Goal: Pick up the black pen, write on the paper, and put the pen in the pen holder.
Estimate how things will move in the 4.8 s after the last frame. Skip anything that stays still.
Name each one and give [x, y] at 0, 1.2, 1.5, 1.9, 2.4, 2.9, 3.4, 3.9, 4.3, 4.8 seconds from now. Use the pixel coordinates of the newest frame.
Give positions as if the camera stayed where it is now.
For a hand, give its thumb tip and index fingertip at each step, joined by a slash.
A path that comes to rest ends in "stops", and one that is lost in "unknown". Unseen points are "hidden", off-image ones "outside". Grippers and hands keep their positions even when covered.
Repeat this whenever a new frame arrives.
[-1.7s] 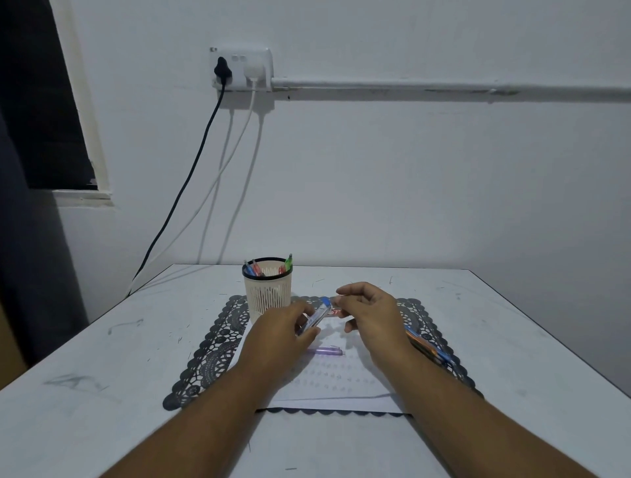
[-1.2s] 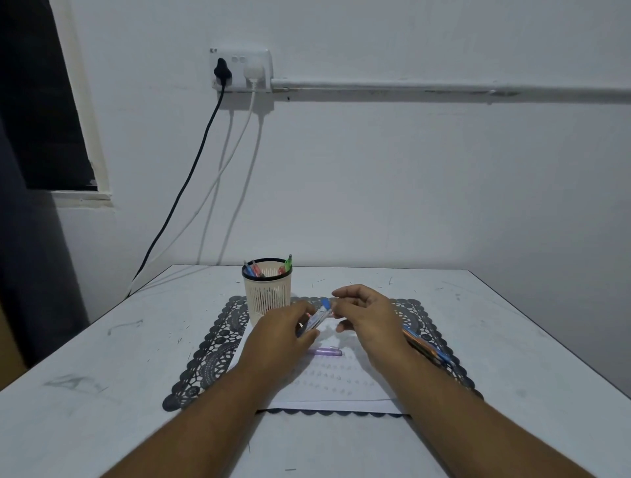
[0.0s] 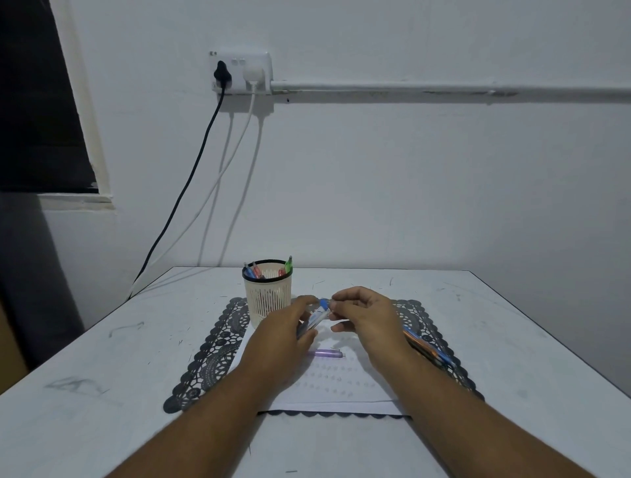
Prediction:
clear lead case with blue cap: [315, 317] [331, 302] [336, 309] [331, 309] [323, 309] hidden hidden hidden hidden hidden
purple mechanical pencil: [318, 353] [318, 353] [318, 353] [318, 353] [323, 355] [314, 318] stops
left hand: [313, 329]/[320, 297] [318, 301]/[333, 292] [331, 306]/[326, 312] [335, 319]/[338, 317] [323, 345]/[326, 345] [316, 314]/[321, 313] stops
right hand: [333, 306]/[333, 301] [371, 294]/[372, 287] [367, 299]/[366, 295] [361, 308]/[359, 298] [356, 305]/[354, 296] [352, 296]/[349, 291] [347, 297]/[344, 294] [347, 296]/[345, 292] [348, 294]/[346, 290] [341, 298]/[340, 294]

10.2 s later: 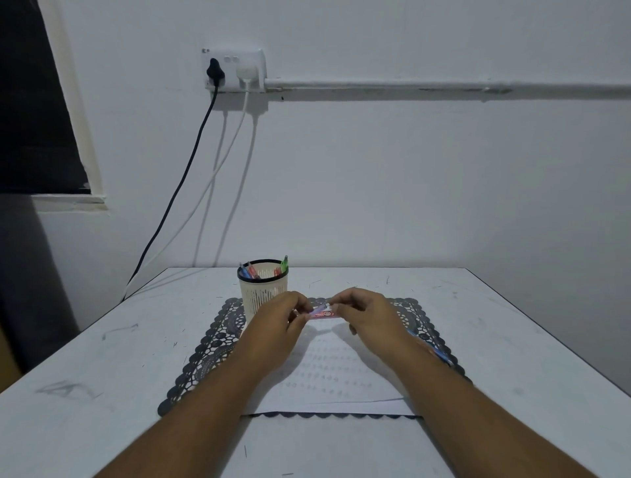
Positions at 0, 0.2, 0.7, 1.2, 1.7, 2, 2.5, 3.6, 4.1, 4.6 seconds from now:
purple mechanical pencil: [310, 313] [311, 313] [315, 313] [342, 310] [356, 311] [356, 310] [339, 315] [357, 310] [357, 308] [364, 302]
small clear pencil cap: [330, 305] [329, 304] [327, 304] [346, 274] [379, 278] [379, 279] hidden [385, 278] [385, 276] [392, 275]
left hand: [306, 313]/[311, 312] [306, 313]/[312, 312] [312, 313]/[316, 312] [333, 345]/[335, 349] [332, 341]/[334, 348] [331, 341]/[334, 348] [328, 342]/[326, 346] [332, 343]/[330, 347] [330, 340]/[327, 345] [327, 342]/[333, 341]
right hand: [335, 305]/[330, 305] [335, 303]/[330, 304] [329, 303]/[326, 300] [346, 276]/[333, 278] [370, 276]/[372, 291] [373, 276]/[375, 293] [343, 283]/[344, 306] [376, 278]/[380, 293] [382, 274]/[378, 293] [390, 275]/[385, 288]

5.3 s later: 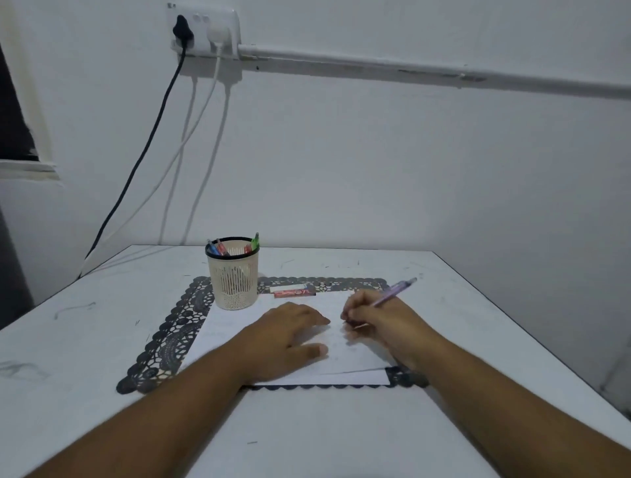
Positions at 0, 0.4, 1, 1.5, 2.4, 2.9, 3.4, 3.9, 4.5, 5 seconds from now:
purple mechanical pencil: [381, 301] [388, 320] [378, 321] [378, 321] [383, 320] [382, 321] [388, 320] [387, 321] [400, 300] [300, 211]
small clear pencil cap: [412, 281] [416, 293] [403, 292] [404, 292] [409, 292] [407, 292] [413, 291] [412, 293] [431, 287] [325, 184]
left hand: [327, 345]/[330, 319] [334, 358]/[343, 329] [333, 359]/[339, 327] [334, 359]/[340, 326] [334, 360]/[340, 326] [333, 359]/[341, 326] [333, 359]/[341, 327] [333, 359]/[340, 327] [332, 351]/[334, 322] [250, 278]/[195, 245]
right hand: [351, 318]/[348, 318] [365, 343]/[366, 343] [358, 346]/[358, 346] [358, 347]/[361, 347] [363, 347]/[368, 347] [360, 347]/[365, 348] [367, 345]/[372, 347] [368, 347]/[372, 348] [373, 308]/[366, 314] [307, 204]/[304, 205]

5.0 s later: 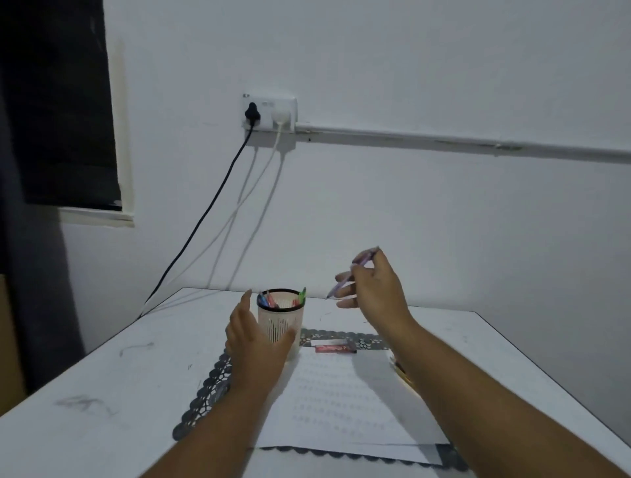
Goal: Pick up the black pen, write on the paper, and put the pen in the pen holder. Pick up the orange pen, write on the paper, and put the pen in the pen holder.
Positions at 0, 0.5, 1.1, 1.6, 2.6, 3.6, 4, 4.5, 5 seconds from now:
purple mechanical pencil: [352, 273] [289, 283] [292, 294] [282, 304] stops
orange mechanical pencil: [405, 377] hidden hidden hidden [373, 378] [346, 377] [345, 371] [334, 368] [335, 369]
small clear pencil cap: [376, 249] [297, 258] [287, 272] [279, 284] stops
left hand: [295, 330]/[248, 295] [290, 343]/[256, 308] [291, 342]/[261, 308] [292, 341]/[260, 309] [344, 390]/[347, 377] [352, 384]/[357, 356] [334, 368]/[336, 359] stops
right hand: [355, 264]/[352, 265] [294, 270]/[290, 254] [303, 274]/[294, 264] [294, 277]/[293, 254] [361, 374]/[362, 380] [351, 373]/[355, 380] [361, 371]/[361, 373] [368, 366]/[361, 363] [362, 366]/[359, 371]

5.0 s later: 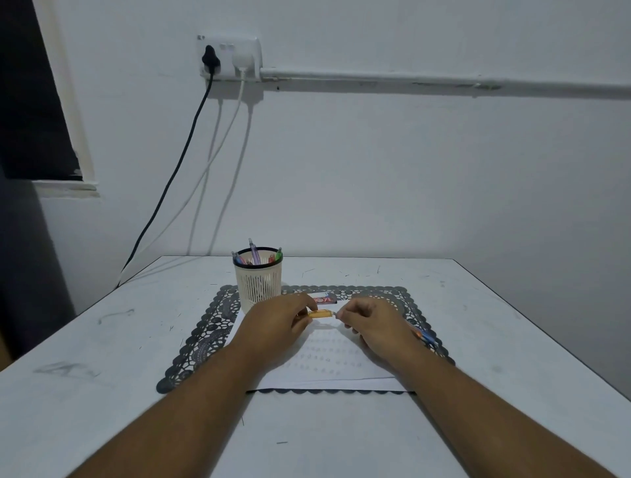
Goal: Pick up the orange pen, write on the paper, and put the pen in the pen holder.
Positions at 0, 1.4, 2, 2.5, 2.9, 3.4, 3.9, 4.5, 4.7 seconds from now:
orange mechanical pencil: [310, 315] [316, 339] [314, 337] [308, 334] stops
tiny pencil eraser plug: [335, 313] [338, 332] stops
left hand: [309, 316]/[315, 307] [316, 334]/[320, 331] [317, 326]/[318, 325] [314, 323]/[317, 322] [314, 320]/[317, 318] [305, 296]/[310, 285] [305, 300]/[316, 292] [308, 295]/[321, 290] [309, 296]/[319, 288]
right hand: [340, 313]/[337, 317] [352, 325]/[348, 328] [337, 291]/[330, 287] [329, 296]/[323, 300] [338, 292]/[331, 292] [330, 292]/[323, 296] [329, 296]/[325, 292] [328, 290]/[324, 286] [328, 296]/[321, 293]

